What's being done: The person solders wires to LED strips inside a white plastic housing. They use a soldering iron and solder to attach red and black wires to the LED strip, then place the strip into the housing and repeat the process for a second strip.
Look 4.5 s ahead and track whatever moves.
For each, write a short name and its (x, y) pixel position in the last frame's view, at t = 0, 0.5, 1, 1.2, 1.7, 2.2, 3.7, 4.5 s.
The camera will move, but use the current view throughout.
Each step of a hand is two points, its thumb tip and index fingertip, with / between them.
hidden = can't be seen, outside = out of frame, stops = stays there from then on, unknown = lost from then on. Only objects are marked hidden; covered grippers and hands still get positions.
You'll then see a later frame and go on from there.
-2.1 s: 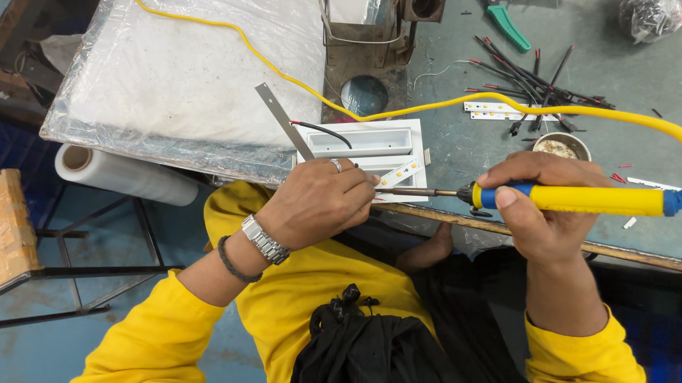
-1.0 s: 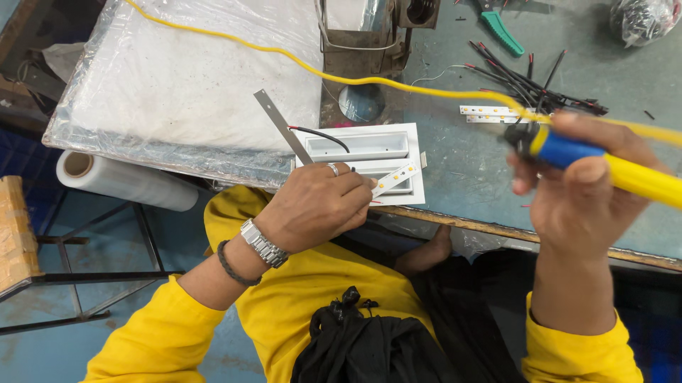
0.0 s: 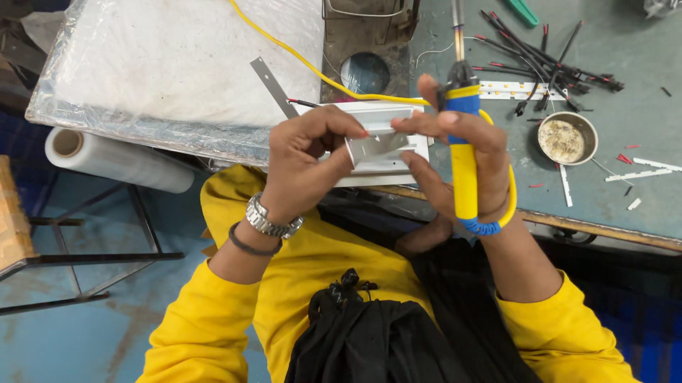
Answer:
yellow and blue soldering iron: (461, 117) (502, 144) (488, 154) (472, 155) (461, 161) (460, 161) (593, 192) (562, 177)
white LED strip: (377, 146) (411, 158) (405, 175) (405, 172) (402, 176) (401, 178) (405, 182) (411, 182)
left hand: (363, 141)/(363, 136) (376, 164)/(369, 161) (380, 177)/(371, 174) (382, 175)/(372, 173) (377, 176)/(372, 177) (371, 182)/(366, 180) (377, 178)/(368, 180) (384, 181)/(373, 181)
right hand: (403, 154)/(444, 117) (412, 171)/(491, 135) (421, 193)/(476, 167) (413, 182)/(455, 164) (411, 188)/(442, 172) (410, 190)/(443, 172) (631, 193)/(598, 196) (555, 176)/(551, 162)

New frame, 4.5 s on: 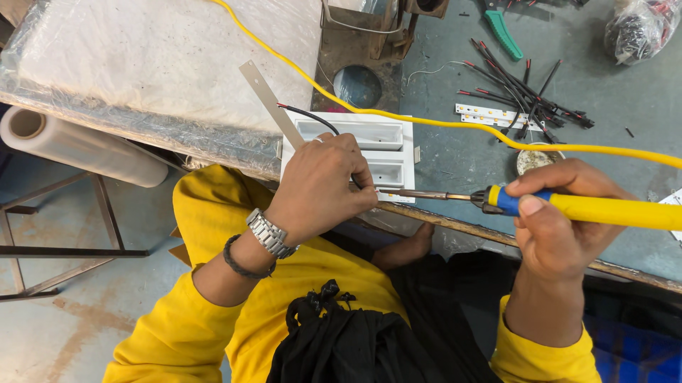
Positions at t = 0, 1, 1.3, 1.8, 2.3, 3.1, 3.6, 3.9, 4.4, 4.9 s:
yellow and blue soldering iron: (538, 203) (526, 215) (582, 195) (563, 140) (431, 134) (411, 128) (412, 145) (407, 157) (410, 163) (467, 162)
white LED strip: (395, 196) (389, 198) (388, 194) (392, 168) (386, 158) (365, 169) (362, 182) (354, 187) (352, 188) (358, 187)
black and red lead wire: (355, 184) (347, 183) (347, 181) (342, 164) (341, 153) (329, 169) (319, 169) (307, 182) (303, 188) (310, 184)
left hand: (369, 193)/(358, 193) (362, 194)/(351, 193) (361, 193)/(351, 193) (362, 172)/(353, 170) (367, 163)/(356, 159) (345, 175)/(342, 174) (339, 195)/(334, 191) (329, 200)/(325, 193) (329, 201)/(320, 197) (332, 196)/(326, 191)
right hand: (533, 202)/(529, 188) (498, 211)/(497, 193) (590, 193)/(582, 184) (558, 175)/(570, 127) (398, 162)/(412, 132) (382, 161)/(393, 126) (379, 180)/(394, 144) (368, 186)/(389, 158) (368, 189)/(393, 161) (453, 186)/(471, 157)

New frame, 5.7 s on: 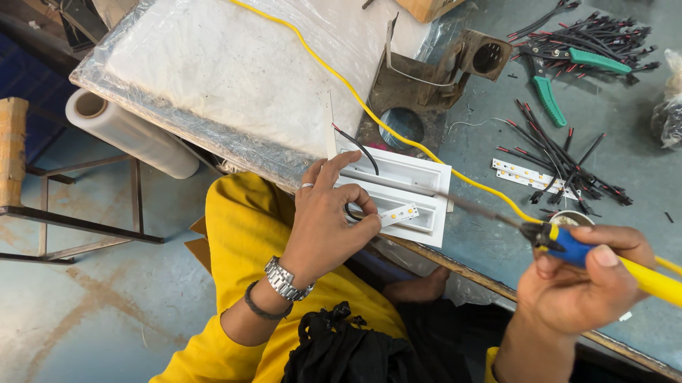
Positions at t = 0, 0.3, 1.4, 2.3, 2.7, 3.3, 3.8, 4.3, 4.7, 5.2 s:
yellow and blue soldering iron: (575, 250) (468, 200) (433, 178) (455, 185) (601, 194) (520, 231) (512, 232) (519, 234) (511, 236) (506, 239)
white LED strip: (399, 215) (398, 215) (389, 207) (380, 217) (382, 212) (387, 208) stops
black and red lead wire: (350, 211) (349, 212) (343, 201) (338, 202) (342, 197) (348, 193) stops
left hand: (373, 222)/(367, 218) (373, 222)/(367, 218) (365, 217)/(352, 192) (358, 224)/(348, 190) (359, 219)/(351, 186) stops
right hand: (607, 256)/(589, 256) (439, 227)/(451, 207) (400, 210)/(410, 183) (426, 224)/(437, 199) (628, 236)/(592, 201) (502, 232)/(502, 216) (488, 235)/(486, 217) (496, 241)/(493, 221) (486, 240)/(487, 224) (488, 249)/(498, 240)

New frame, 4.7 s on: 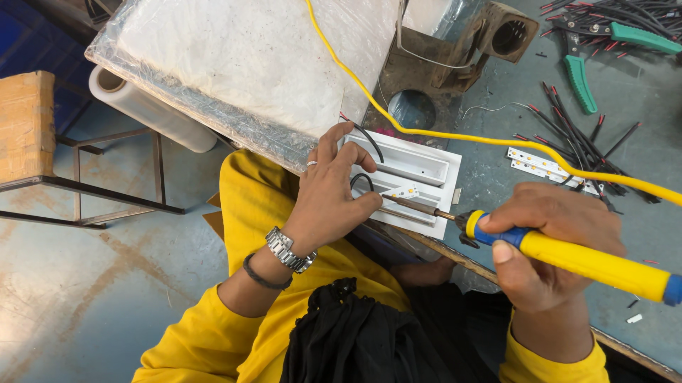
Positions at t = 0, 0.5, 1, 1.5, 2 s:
yellow and blue soldering iron: (520, 237) (514, 241) (669, 127) (574, 93) (564, 102)
white plastic housing: (401, 181) (401, 181) (401, 181) (401, 181) (386, 177)
white LED strip: (400, 193) (399, 192) (399, 195) (376, 273) (368, 274)
black and red lead wire: (359, 177) (359, 175) (361, 178) (373, 206) (366, 220)
left hand: (370, 200)/(366, 167) (372, 200)/(366, 167) (374, 201)/(368, 166) (386, 206)/(382, 168) (328, 188)/(333, 150)
right hand: (496, 238)/(499, 219) (497, 247)/(509, 237) outside/(669, 134) (551, 102)/(598, 66) (402, 237)/(412, 143)

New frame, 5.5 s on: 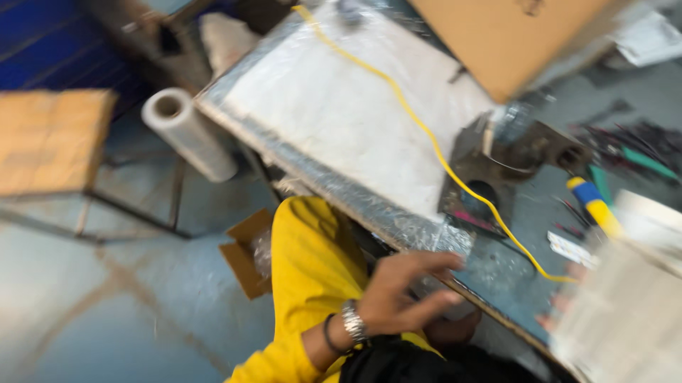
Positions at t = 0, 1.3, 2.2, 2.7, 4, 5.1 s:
white plastic housing: (629, 298) outside outside outside hidden hidden
white plastic housing: hidden (351, 164) (323, 174) (387, 229) (379, 257) (357, 267)
black and red connector wire: hidden (607, 266) (610, 231) hidden (456, 296) (435, 280)
left hand: (449, 300)/(452, 265) (338, 187)/(325, 157) (330, 179)/(335, 166) (356, 245)/(376, 226) (386, 256)/(431, 254) (386, 272)/(413, 257)
right hand: (669, 367)/outside (636, 269)/(636, 264) (620, 226)/(617, 219) outside (464, 320)/(478, 332) (447, 330)/(457, 325)

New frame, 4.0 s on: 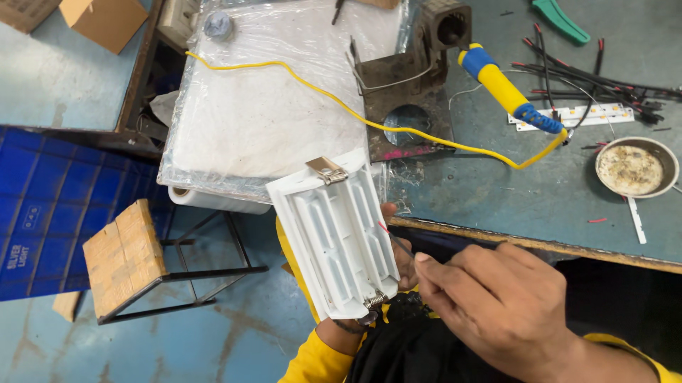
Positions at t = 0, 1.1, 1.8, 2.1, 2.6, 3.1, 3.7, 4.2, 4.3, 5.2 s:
white plastic housing: (337, 236) (321, 255) (324, 258) (339, 262) (361, 258) (362, 254) (355, 265) (353, 256) (355, 252) (337, 230)
black and red connector wire: (401, 244) (374, 238) (376, 239) (387, 245) (414, 235) (407, 250) (400, 265) (399, 252) (402, 244) (369, 210)
black and red connector wire: hidden hidden hidden hidden hidden hidden (630, 94) outside outside (405, 262)
left hand: (342, 232)/(392, 205) (355, 245)/(377, 216) (359, 246)/(380, 220) (362, 241)/(386, 217) (369, 233)/(397, 215) (376, 247)/(413, 236) (361, 265)/(421, 247) (358, 254)/(418, 237) (358, 247)/(417, 229) (338, 225)/(389, 198)
right hand: (422, 263)/(434, 270) (407, 281)/(416, 272) (406, 288)/(411, 263) (411, 280)/(401, 245) (425, 268)/(411, 261) (412, 311)/(384, 309) (637, 84)/(650, 81) outside outside (441, 278)/(449, 269)

